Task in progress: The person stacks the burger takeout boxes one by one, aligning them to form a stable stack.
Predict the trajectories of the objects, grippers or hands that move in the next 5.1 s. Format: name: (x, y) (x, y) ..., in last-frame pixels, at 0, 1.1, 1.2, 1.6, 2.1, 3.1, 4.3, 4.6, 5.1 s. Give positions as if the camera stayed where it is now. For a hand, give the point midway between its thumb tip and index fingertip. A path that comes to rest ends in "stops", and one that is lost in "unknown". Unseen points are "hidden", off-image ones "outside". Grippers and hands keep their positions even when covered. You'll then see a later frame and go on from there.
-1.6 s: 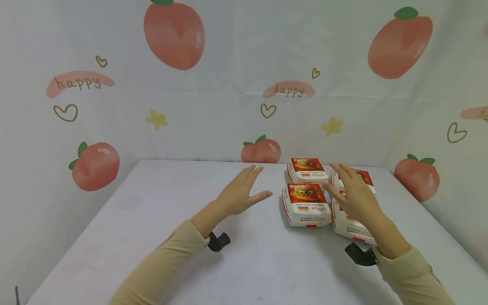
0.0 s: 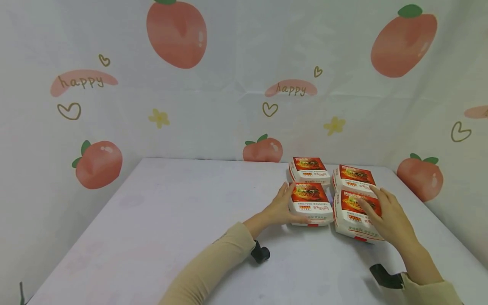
red and white burger box: (310, 204) (311, 203) (311, 203) (306, 202) (287, 201) (251, 204) stops
red and white burger box: (359, 215) (359, 215) (359, 215) (359, 215) (359, 215) (359, 215) (358, 214) (357, 214) (350, 207)

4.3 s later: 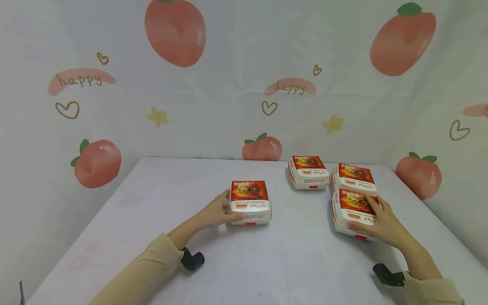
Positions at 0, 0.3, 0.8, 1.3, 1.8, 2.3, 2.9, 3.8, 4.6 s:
red and white burger box: (357, 213) (357, 212) (350, 205) (339, 198) (322, 189) (306, 185) (292, 182) (272, 182) (261, 185)
right hand: (359, 209) (358, 209) (352, 202) (340, 195) (323, 186) (307, 181) (292, 179) (271, 179) (259, 181)

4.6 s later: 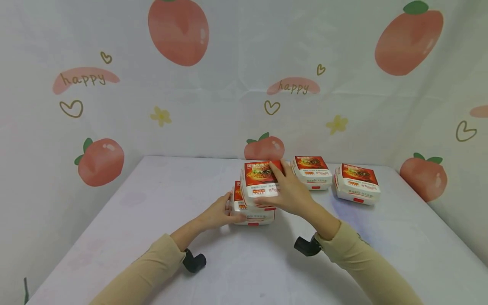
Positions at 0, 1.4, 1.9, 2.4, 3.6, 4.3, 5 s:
left hand: (241, 205) (239, 208) (240, 208) (239, 207) (238, 204) (236, 192) unknown
right hand: (261, 181) (252, 182) (251, 182) (250, 182) (254, 179) (285, 170) (329, 173)

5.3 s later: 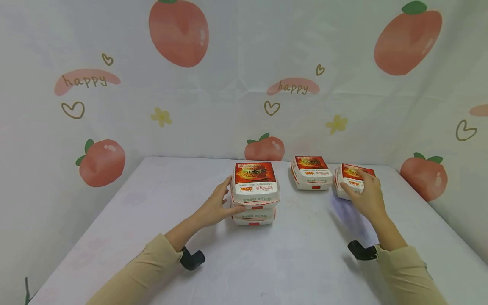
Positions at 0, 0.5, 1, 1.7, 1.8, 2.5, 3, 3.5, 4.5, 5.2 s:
red and white burger box: (356, 183) (356, 183) (357, 183) (357, 182) (357, 182) (359, 174) (358, 169) (354, 165) (337, 158) (323, 156)
right hand: (350, 177) (372, 182) (371, 183) unknown

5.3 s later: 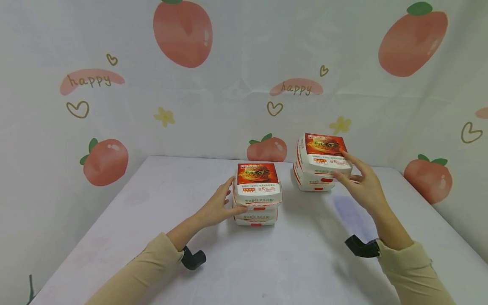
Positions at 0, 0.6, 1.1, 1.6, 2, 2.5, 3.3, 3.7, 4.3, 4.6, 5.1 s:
red and white burger box: (258, 186) (258, 186) (258, 186) (258, 187) (258, 187) (258, 192) (258, 197) stops
red and white burger box: (325, 157) (317, 156) (306, 156) (295, 158) (285, 160) (274, 163) (264, 165) stops
right hand: (339, 161) (331, 160) (320, 161) (309, 163) (299, 165) (287, 167) (274, 169) stops

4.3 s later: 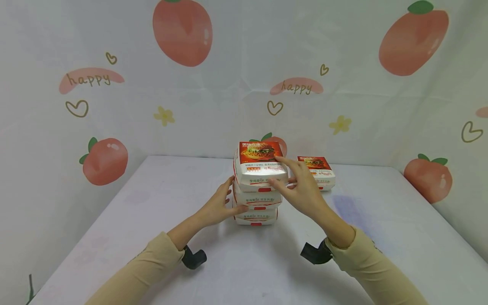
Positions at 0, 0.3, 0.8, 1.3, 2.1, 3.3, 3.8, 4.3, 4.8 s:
right hand: (270, 170) (271, 171) (271, 170) (269, 169) (270, 169) (313, 165) (329, 170) (327, 175) (322, 178)

